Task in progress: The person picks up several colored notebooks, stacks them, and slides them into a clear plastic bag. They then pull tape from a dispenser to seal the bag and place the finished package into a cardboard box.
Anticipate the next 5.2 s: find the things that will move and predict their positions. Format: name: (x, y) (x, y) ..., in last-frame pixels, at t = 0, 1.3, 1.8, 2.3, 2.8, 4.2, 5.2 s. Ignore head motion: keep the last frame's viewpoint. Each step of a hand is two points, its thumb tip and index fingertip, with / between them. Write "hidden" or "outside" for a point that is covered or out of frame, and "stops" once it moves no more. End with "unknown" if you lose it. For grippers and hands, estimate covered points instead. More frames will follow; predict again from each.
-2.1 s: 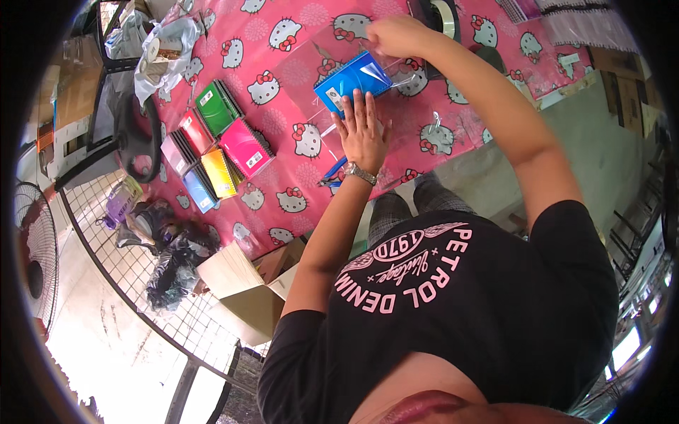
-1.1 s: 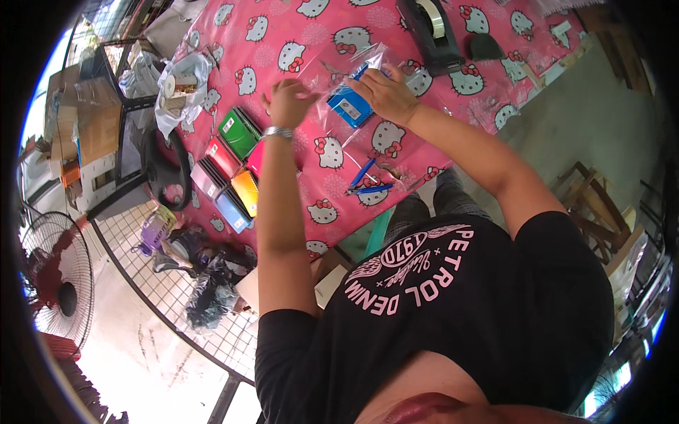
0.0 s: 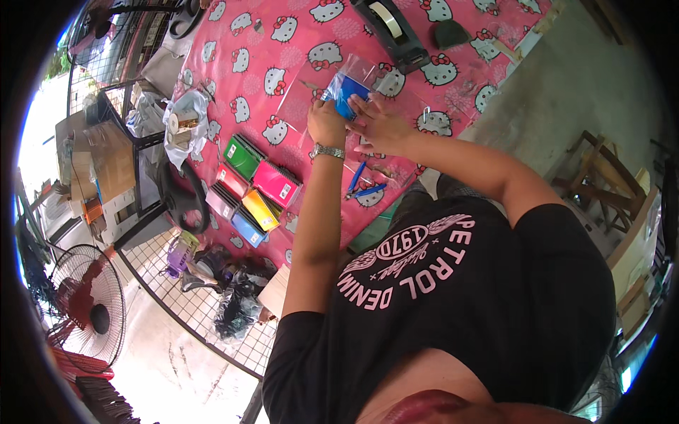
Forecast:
stack of spiral notebooks with blue cover: (348, 94) (341, 103) (342, 102) (360, 122) (365, 131) (363, 127) (334, 148)
clear plastic wrapping sheet: (348, 88) (336, 101) (343, 98) (360, 118) (363, 125) (362, 125) (334, 148)
left hand: (332, 110)/(332, 106) (357, 120)/(346, 109) (330, 118)/(313, 111) (308, 125)/(331, 122) (347, 128)/(348, 115) (354, 139)/(344, 121) (376, 174)/(376, 165)
right hand: (360, 145)/(348, 120) (348, 106)/(350, 97) (365, 106)/(376, 105) (384, 98)/(372, 104) (367, 118)/(356, 112) (425, 78)/(422, 82) (362, 154)/(321, 127)

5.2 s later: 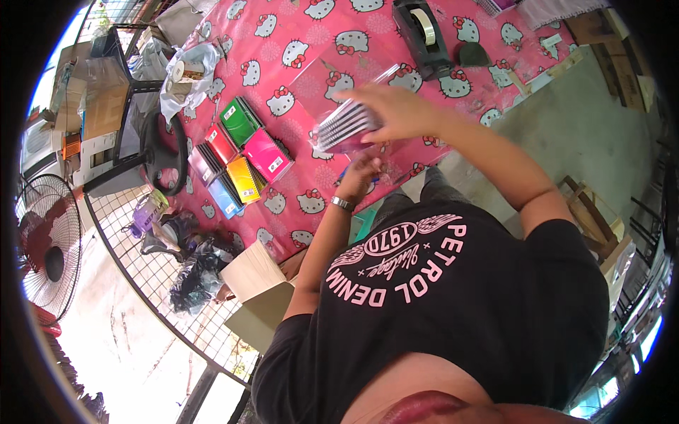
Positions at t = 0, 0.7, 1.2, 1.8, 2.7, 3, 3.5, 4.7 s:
stack of spiral notebooks with blue cover: (348, 125) (369, 126) (370, 125) (371, 125) (362, 121) (367, 115) stops
clear plastic wrapping sheet: (348, 125) (368, 116) (368, 120) (369, 119) (363, 118) (365, 111) (368, 114) (372, 113)
left hand: (374, 165)/(376, 156) (317, 132)/(319, 121) (340, 119)/(336, 115) (353, 120)/(351, 109) (361, 136)/(360, 130) (359, 129)/(353, 125) (357, 128)/(352, 107) (357, 126)/(353, 108)
right hand: (373, 138)/(342, 101) (400, 95)/(394, 85) (384, 121)/(366, 103) (378, 113)/(374, 104) (375, 129)/(366, 111) (378, 98)/(371, 81) (444, 57)/(445, 61) (405, 89)/(408, 95)

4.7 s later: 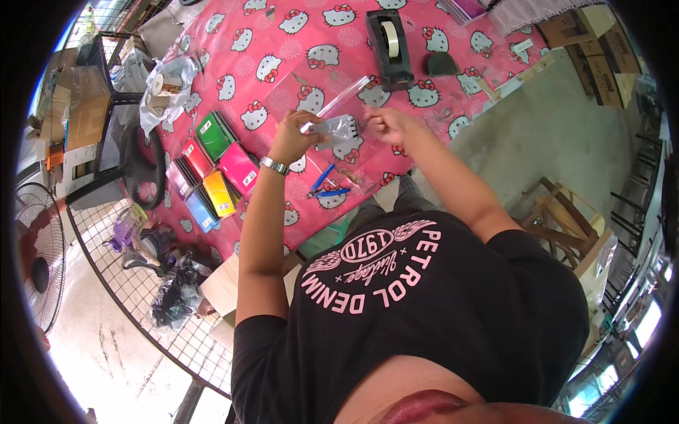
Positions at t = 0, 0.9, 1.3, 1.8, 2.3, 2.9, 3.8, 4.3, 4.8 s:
stack of spiral notebooks with blue cover: (337, 130) (339, 138) (377, 65) (456, 0) (449, 7) stops
clear plastic wrapping sheet: (337, 128) (339, 136) (377, 63) (456, 0) (449, 7) stops
purple spiral notebooks: hidden hidden hidden (177, 191) (177, 191) (188, 177) (219, 204) (244, 205) hidden
red spiral notebooks: (197, 158) (197, 158) (197, 158) (197, 158) (197, 158) (201, 161) (212, 218) (220, 223) (260, 231)
green spiral notebooks: (214, 136) (214, 136) (214, 136) (214, 136) (214, 136) (214, 136) (217, 140) (238, 224) (280, 241)
left hand: (325, 141)/(320, 124) (336, 158)/(337, 133) (357, 62)/(324, 43) (293, 144)/(284, 136) (201, 208)/(203, 203) (188, 181)/(184, 184) (214, 226)/(214, 219) (240, 225)/(234, 220) (280, 239)/(273, 233)
right hand: (371, 103)/(374, 109) (348, 114)/(361, 111) (404, 82)/(412, 56) (468, 5)/(478, 20) outside (205, 160)/(205, 142) (214, 131)/(205, 139) (213, 191)/(200, 185) (226, 172)/(222, 184)

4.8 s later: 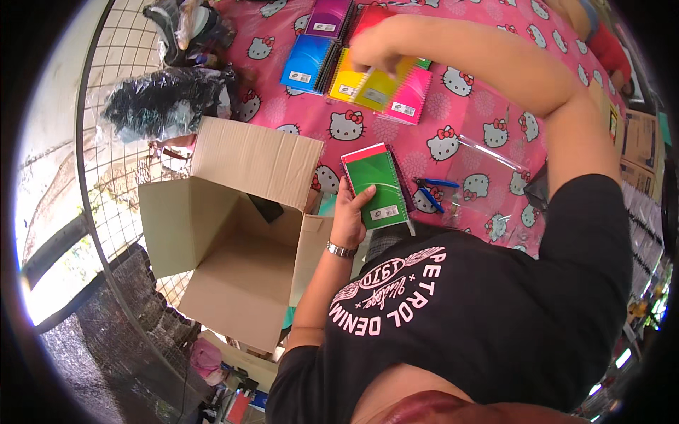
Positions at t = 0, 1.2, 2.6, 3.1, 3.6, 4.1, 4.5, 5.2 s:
red spiral notebooks: (364, 155) (356, 126) (370, 153) (351, 152) hidden hidden hidden hidden
green spiral notebooks: (377, 189) (372, 157) (376, 161) (356, 160) hidden hidden hidden hidden
yellow spiral notebooks: (382, 85) (416, 136) (404, 175) (387, 171) (479, 162) hidden hidden hidden
pink spiral notebooks: (410, 98) (393, 150) (407, 135) (417, 158) hidden hidden hidden hidden
blue spiral notebooks: (307, 63) (307, 63) (305, 69) (306, 77) (441, 168) (483, 164) (475, 161) (496, 155)
left hand: (375, 186)/(365, 169) (337, 147)/(364, 134) (390, 174)/(385, 158) (368, 165)/(372, 155) (443, 180)/(441, 153) (470, 179)/(487, 136) (473, 179)/(483, 143) (491, 141)/(491, 118)
right hand: (399, 74)/(372, 72) (419, 119)/(385, 114) (300, 59)/(285, 55) (319, 79)/(295, 82) (463, 182)/(499, 140) (484, 180)/(524, 155) (473, 174)/(500, 152) (514, 170)/(510, 163)

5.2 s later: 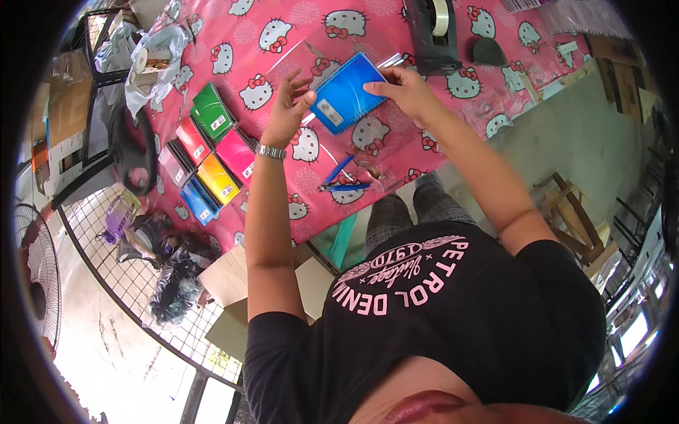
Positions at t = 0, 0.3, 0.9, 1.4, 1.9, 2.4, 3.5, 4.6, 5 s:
clear plastic wrapping sheet: (355, 117) (355, 117) (355, 117) (352, 121) (348, 122) (348, 109) (316, 82) (354, 71) (345, 78)
blue spiral notebooks: (347, 93) (346, 88) (347, 84) (349, 83) (349, 83) (349, 83) (352, 83) (354, 76) (342, 81)
left hand: (321, 99)/(308, 76) (325, 92)/(319, 80) (324, 95)/(329, 94) (341, 168)/(328, 162) (338, 177)/(331, 168) (319, 136)/(316, 134) (346, 96)/(330, 76) (342, 93)/(340, 87) (342, 94)/(337, 83)
right hand: (366, 89)/(370, 79) (363, 80)/(376, 75) (368, 69)/(375, 65) (366, 160)/(366, 152) (363, 155)/(362, 152) (394, 102)/(388, 91) (336, 64)/(330, 59) (351, 143)/(351, 107) (409, 83)/(414, 64)

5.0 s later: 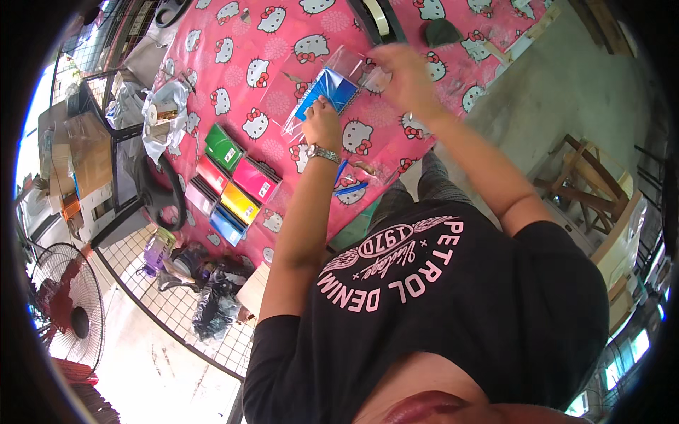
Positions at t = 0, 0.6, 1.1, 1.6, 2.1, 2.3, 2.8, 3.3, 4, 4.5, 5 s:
clear plastic wrapping sheet: (327, 91) (331, 89) (324, 99) (328, 96) (345, 119) (338, 114) (347, 119) (344, 117) (352, 113) (349, 113) (344, 120)
blue spiral notebooks: (327, 94) (331, 91) (327, 99) (326, 98) (350, 130) (344, 123) (348, 124) (347, 124) (353, 115) (350, 116) (346, 123)
left hand: (328, 106)/(322, 97) (337, 116)/(326, 98) (345, 115)/(329, 97) (297, 91)/(300, 102) (326, 132)/(318, 134) (302, 138)/(296, 130) (330, 119)/(335, 106) (338, 145)/(339, 126) (341, 126)/(330, 118) (335, 124)/(329, 112) (320, 135)/(308, 126)
right hand: (376, 81)/(378, 64) (392, 96)/(391, 100) (340, 95)/(344, 84) (338, 111)/(337, 121) (354, 116)/(366, 98) (364, 101)/(360, 84) (354, 110)/(344, 100) (365, 136)/(358, 127) (404, 46)/(407, 50) (345, 94)/(352, 94) (335, 117)/(326, 91)

